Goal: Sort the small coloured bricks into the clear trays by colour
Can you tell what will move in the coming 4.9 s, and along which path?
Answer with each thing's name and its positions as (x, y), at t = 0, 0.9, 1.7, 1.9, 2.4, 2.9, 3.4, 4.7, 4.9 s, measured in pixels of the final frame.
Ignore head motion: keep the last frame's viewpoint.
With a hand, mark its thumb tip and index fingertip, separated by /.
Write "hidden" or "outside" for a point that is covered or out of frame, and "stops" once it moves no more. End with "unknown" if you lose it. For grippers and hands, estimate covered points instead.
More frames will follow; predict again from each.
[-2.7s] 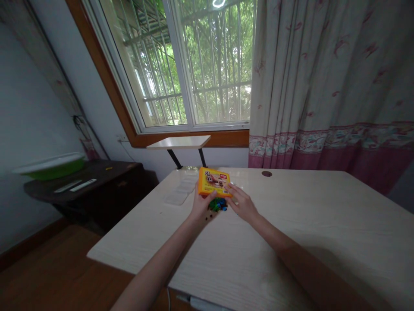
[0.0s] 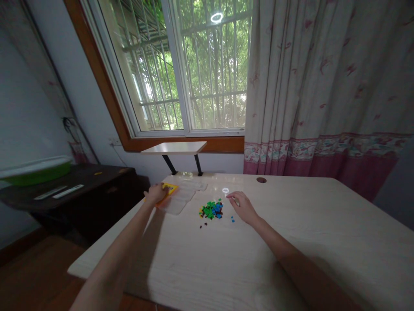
pile of small coloured bricks: (212, 210) (208, 211) (199, 214) (205, 212) (203, 211) (203, 210) (206, 212) stops
right hand: (231, 199)/(227, 198) (207, 209)/(210, 197) (193, 208)/(193, 201) (201, 197)/(197, 194) (204, 191)/(197, 192) (209, 187)/(199, 192) (257, 198)/(250, 202) (271, 228)/(268, 209) (271, 228)/(269, 210)

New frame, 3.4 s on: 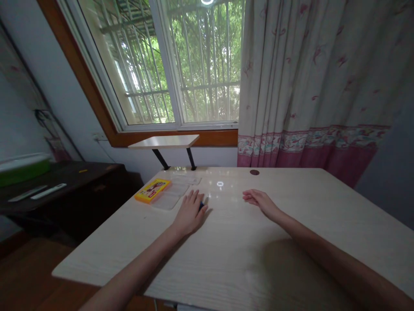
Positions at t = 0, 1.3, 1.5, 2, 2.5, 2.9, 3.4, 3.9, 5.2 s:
left hand: (207, 206)/(206, 196) (251, 215)/(242, 199) (250, 215)/(242, 199) unknown
right hand: (249, 190)/(243, 194) (263, 217)/(261, 200) (263, 218)/(261, 200) unknown

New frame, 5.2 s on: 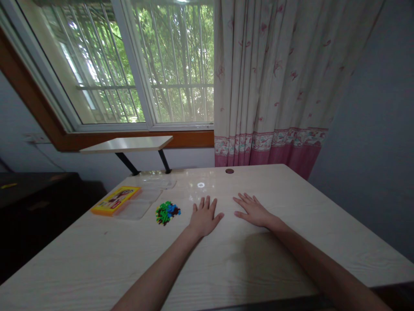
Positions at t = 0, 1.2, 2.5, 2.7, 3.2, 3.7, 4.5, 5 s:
pile of small coloured bricks: (167, 212) (167, 212) (167, 212) (167, 212) (167, 212) (170, 213) (179, 214) (188, 216)

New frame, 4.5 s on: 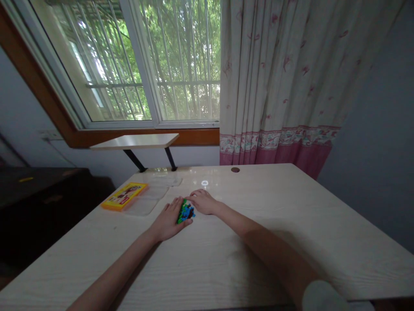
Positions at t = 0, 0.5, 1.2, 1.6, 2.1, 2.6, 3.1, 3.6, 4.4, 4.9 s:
pile of small coloured bricks: (186, 212) (195, 214) (225, 223) (233, 224) (225, 226) (230, 226) (234, 224) (235, 225) (232, 226) (221, 228)
left hand: (190, 220)/(185, 199) (200, 223)/(198, 201) (230, 234)/(228, 208) (238, 237)/(236, 208) (223, 248)/(218, 209) (236, 243)/(231, 209) (239, 237)/(234, 205) (242, 234)/(238, 205) (237, 224)/(236, 202) (210, 238)/(213, 209)
right hand: (192, 203)/(185, 199) (203, 209)/(196, 205) (233, 221)/(224, 215) (245, 215)/(238, 213) (237, 224)/(229, 209) (239, 226)/(230, 213) (242, 220)/(235, 215) (243, 219)/(238, 218) (242, 216)/(239, 216) (245, 218)/(243, 219)

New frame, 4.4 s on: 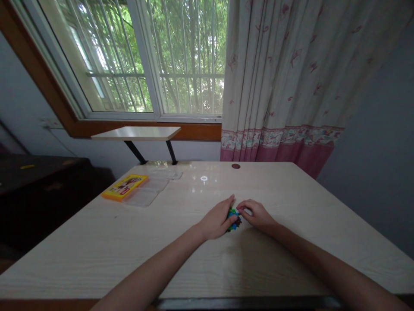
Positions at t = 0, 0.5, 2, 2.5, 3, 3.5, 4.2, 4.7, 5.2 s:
yellow plastic box: (125, 187) (125, 187) (125, 187) (125, 187) (125, 187) (125, 187) (125, 187) (135, 187) (143, 189)
small clear hinged box: (175, 175) (175, 175) (175, 175) (175, 175) (175, 175) (181, 179) (216, 184) (228, 187) (231, 188)
left hand: (236, 218)/(235, 198) (208, 231)/(212, 204) (211, 226)/(214, 202) (161, 191)/(160, 188) (156, 181)/(159, 174) (166, 184)/(166, 177) (168, 176)/(164, 173) (152, 185)/(145, 187) (181, 182)/(177, 177)
right hand: (240, 211)/(237, 211) (244, 213)/(242, 214) (242, 219)/(240, 214) (217, 195)/(213, 192) (179, 189)/(176, 178) (182, 184)/(182, 178) (221, 188)/(217, 183) (230, 192)/(228, 186) (236, 192)/(232, 185)

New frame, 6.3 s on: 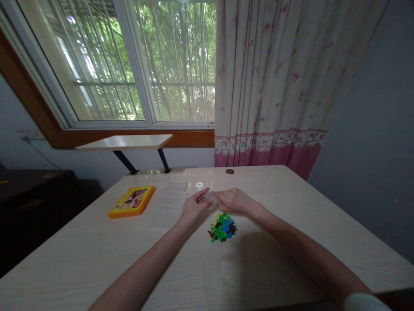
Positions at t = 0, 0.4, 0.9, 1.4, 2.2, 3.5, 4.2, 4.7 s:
small clear hinged box: (212, 199) (214, 198) (227, 201) (225, 196) (243, 186) (250, 186) stops
large clear plastic box: (166, 219) (166, 219) (166, 219) (166, 219) hidden (166, 226) (169, 226) (214, 195)
left hand: (214, 202)/(210, 189) (215, 203)/(209, 189) (225, 218)/(213, 188) (221, 210)/(210, 186) (204, 209)/(203, 188) (159, 236)/(164, 215) (159, 235)/(166, 216) (211, 199)/(209, 186)
right hand: (218, 205)/(211, 196) (220, 198)/(213, 189) (225, 183)/(223, 185) (232, 187)/(227, 189) (249, 195)/(249, 188) (260, 192)/(258, 192) (261, 193)/(259, 193) (233, 201)/(226, 191)

